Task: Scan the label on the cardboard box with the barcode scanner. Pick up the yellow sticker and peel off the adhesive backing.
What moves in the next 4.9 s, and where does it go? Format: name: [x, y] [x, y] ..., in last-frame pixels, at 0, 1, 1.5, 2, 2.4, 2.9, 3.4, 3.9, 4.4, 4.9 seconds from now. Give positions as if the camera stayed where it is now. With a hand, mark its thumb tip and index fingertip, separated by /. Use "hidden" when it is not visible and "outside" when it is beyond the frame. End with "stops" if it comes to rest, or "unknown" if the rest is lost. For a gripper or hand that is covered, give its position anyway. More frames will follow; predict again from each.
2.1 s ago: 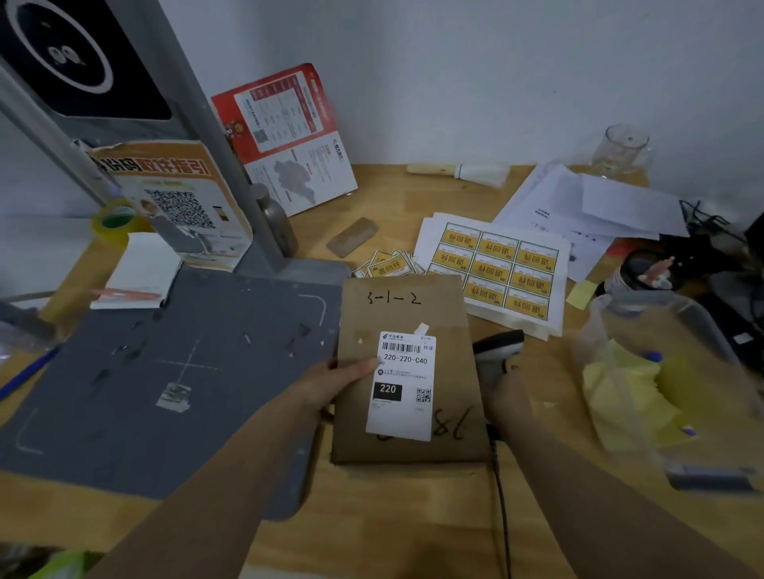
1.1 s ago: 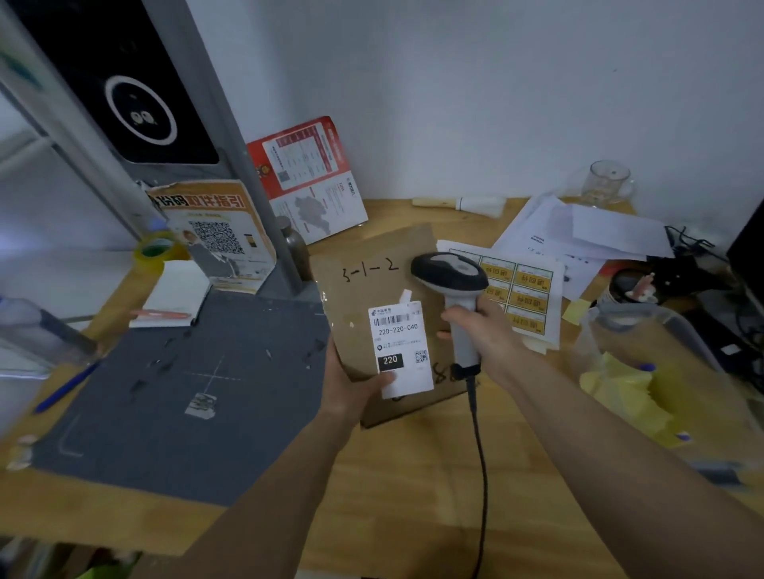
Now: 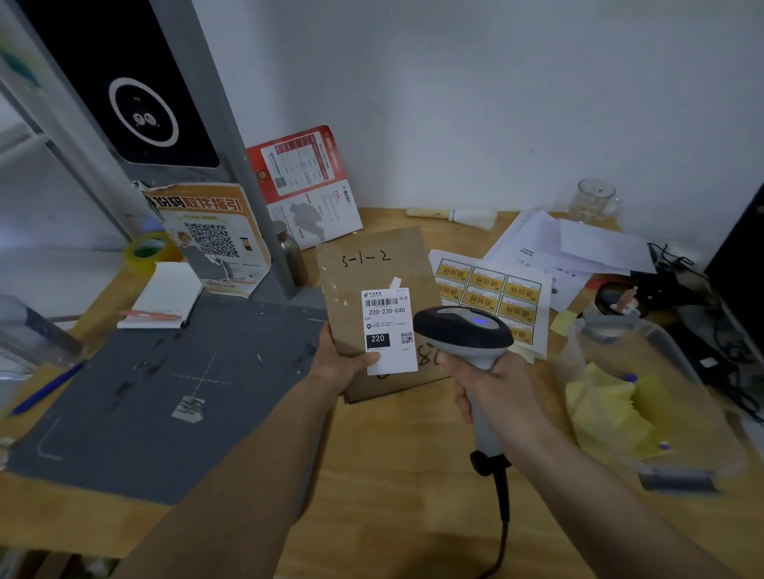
brown cardboard box with shipping label: [382, 314] [400, 372] [403, 390] stops
gray and black barcode scanner: [473, 352] [499, 361] [508, 360] [473, 377] [475, 387] stops
yellow sticker with printed characters: [391, 294] [391, 294] [391, 294] [391, 294] [391, 294] [384, 299] [388, 303] [373, 275] [389, 260] [414, 298]
left hand: [382, 357]/[338, 322] [380, 411]/[373, 381] [358, 328]/[325, 324] [322, 313]/[335, 318] [326, 291]/[332, 297] [334, 302]/[336, 307] [337, 306]/[339, 312] [346, 284]/[338, 287] [364, 253]/[367, 260] [402, 286]/[394, 287]
right hand: [439, 353]/[449, 378] [482, 371]/[483, 370] [499, 367]/[503, 376] [496, 365]/[497, 364] [432, 271]/[430, 268] [395, 296]/[388, 286] [393, 310]/[399, 283] [381, 279]/[388, 279] [406, 268]/[409, 268] [437, 299]/[442, 302]

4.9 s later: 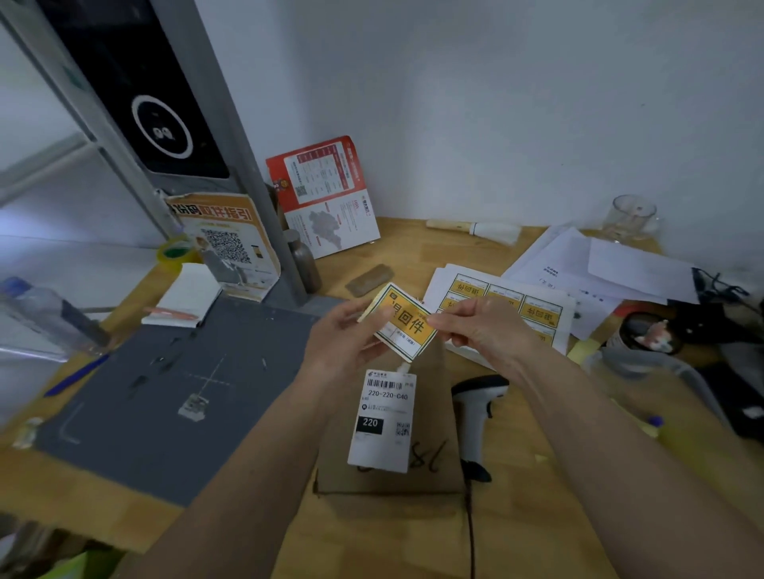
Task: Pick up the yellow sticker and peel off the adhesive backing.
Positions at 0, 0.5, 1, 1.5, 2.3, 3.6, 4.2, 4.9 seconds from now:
yellow sticker with printed characters: [401, 321] [397, 330] [386, 331] [365, 341] [344, 344] [344, 349] [346, 352] [346, 343]
left hand: [388, 308]/[383, 307] [385, 376]/[382, 363] [345, 338]/[354, 329] [357, 335]/[359, 333] [348, 311]/[352, 298] [352, 313]/[352, 290] [350, 310]/[350, 291] [336, 299]/[346, 306]
right hand: [426, 323]/[431, 326] [384, 323]/[389, 312] [389, 307]/[384, 313] [365, 325]/[376, 320] [336, 306]/[339, 312] [351, 296]/[343, 304] [349, 297]/[341, 305] [345, 301]/[334, 314]

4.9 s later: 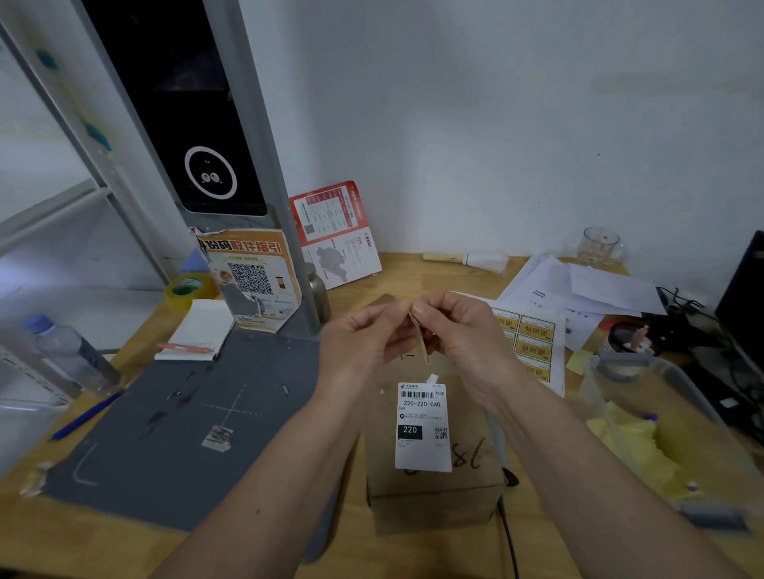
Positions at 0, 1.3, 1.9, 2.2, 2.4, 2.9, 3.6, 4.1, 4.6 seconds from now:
yellow sticker with printed characters: [419, 338] [412, 337] [412, 333] [407, 326] [408, 327] [407, 316] [412, 329] [417, 330] [430, 328]
pale yellow sticker backing paper: hidden hidden [404, 336] [398, 329] [398, 328] [397, 315] [391, 329] stops
left hand: [409, 302]/[415, 308] [399, 313]/[411, 321] [402, 328]/[407, 323] [394, 319]/[403, 316] [392, 321]/[399, 316] [414, 326]/[403, 318] [389, 326]/[392, 322] [380, 328]/[388, 331] [377, 325]/[388, 332]
right hand: [411, 306]/[406, 315] [405, 320]/[405, 328] [409, 318]/[406, 326] [398, 323]/[399, 323] [405, 323]/[400, 325] [411, 325]/[404, 324] [414, 324]/[412, 324] [426, 327]/[422, 330] [440, 323]/[438, 327]

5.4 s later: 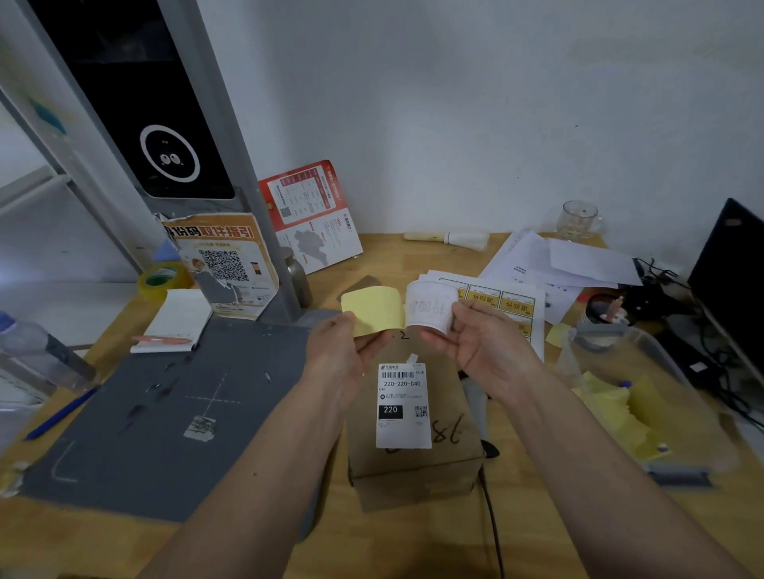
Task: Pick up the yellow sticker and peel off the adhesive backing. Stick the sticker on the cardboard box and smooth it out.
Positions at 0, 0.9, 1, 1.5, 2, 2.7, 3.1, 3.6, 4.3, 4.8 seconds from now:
yellow sticker with printed characters: [430, 306] [563, 318] [583, 323] [630, 335] [546, 327] [376, 348] [391, 334] [406, 332] stops
pale yellow sticker backing paper: [372, 310] [538, 354] [568, 363] hidden hidden hidden hidden hidden hidden hidden
left hand: [356, 313]/[362, 312] [523, 360]/[518, 356] [555, 370]/[556, 364] [622, 402]/[628, 392] [527, 339]/[509, 318] [361, 353]/[357, 357] [376, 343]/[359, 328] [394, 356]/[394, 323] [411, 362]/[391, 329] [413, 365]/[393, 330]
right hand: [448, 307]/[440, 305] [579, 323]/[581, 314] [601, 328]/[600, 317] [648, 340]/[659, 340] [559, 326]/[551, 320] [408, 348]/[414, 342] [406, 325]/[404, 333] [418, 322]/[419, 334] [428, 341]/[480, 308] [406, 358]/[426, 351]

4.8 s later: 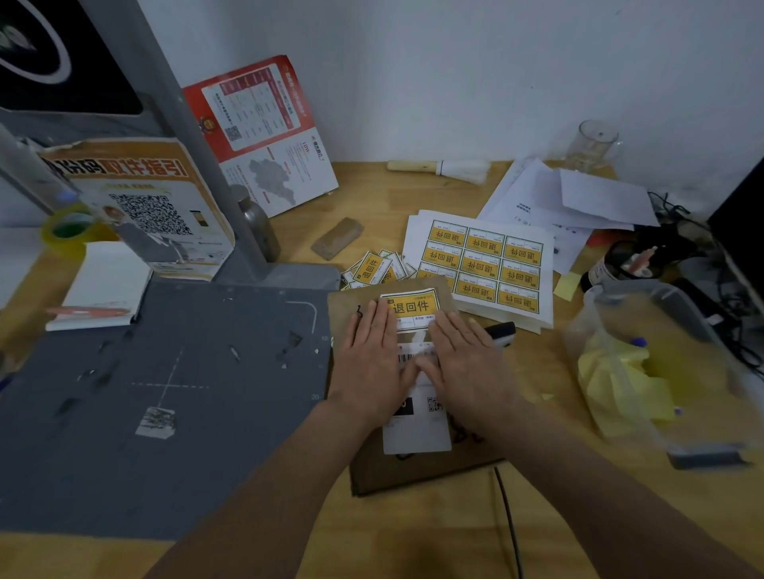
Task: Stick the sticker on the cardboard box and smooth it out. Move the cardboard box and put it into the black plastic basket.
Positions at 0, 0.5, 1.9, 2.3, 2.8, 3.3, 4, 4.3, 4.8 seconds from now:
brown cardboard box with shipping label: [418, 384] [418, 384] [414, 382] [412, 382] [441, 349] [560, 364] outside hidden hidden
yellow sticker with printed characters: [411, 309] [406, 311] [411, 312] [414, 313] [462, 259] [628, 283] outside hidden hidden
left hand: [424, 352]/[392, 301] [421, 352]/[413, 310] [370, 351]/[329, 330] [340, 372]/[373, 393] [361, 344]/[410, 350] [460, 316]/[507, 352] outside unknown
right hand: [416, 345]/[433, 325] [403, 329]/[416, 287] [462, 346]/[475, 322] [470, 343]/[459, 351] [528, 312]/[490, 327] [654, 378]/[617, 362] outside unknown

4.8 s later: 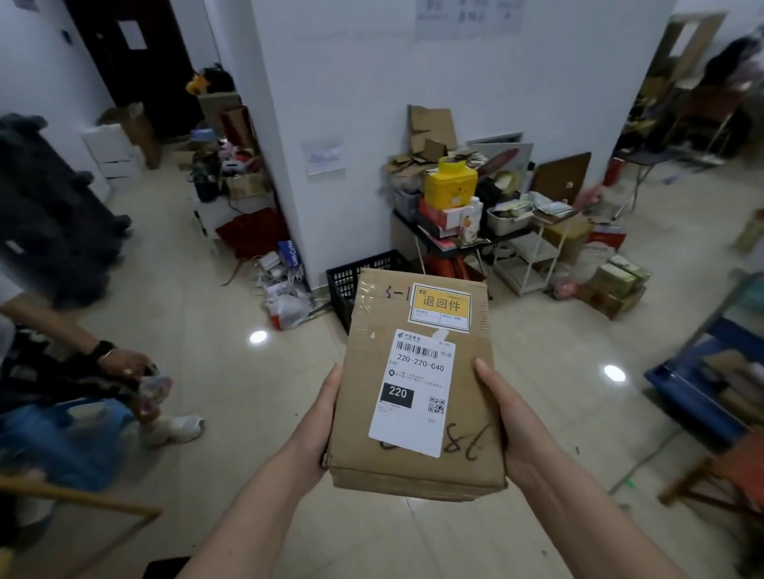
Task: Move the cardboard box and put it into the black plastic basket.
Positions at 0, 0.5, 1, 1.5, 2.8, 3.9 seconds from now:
brown cardboard box with shipping label: [417, 380] [407, 272] [417, 226] [410, 191] [370, 193] [367, 273]
yellow sticker with printed characters: [439, 307] [423, 222] [423, 194] [409, 165] [369, 180] [367, 265]
left hand: [343, 365]/[387, 381] [360, 254]/[389, 276] [386, 207]/[403, 225] [382, 179]/[398, 191] [354, 186]/[363, 194] [357, 277]/[358, 274]
right hand: [472, 362]/[447, 375] [446, 259]/[430, 269] [442, 217]/[432, 227] [427, 181]/[428, 195] [382, 183]/[382, 195] [379, 271]/[379, 270]

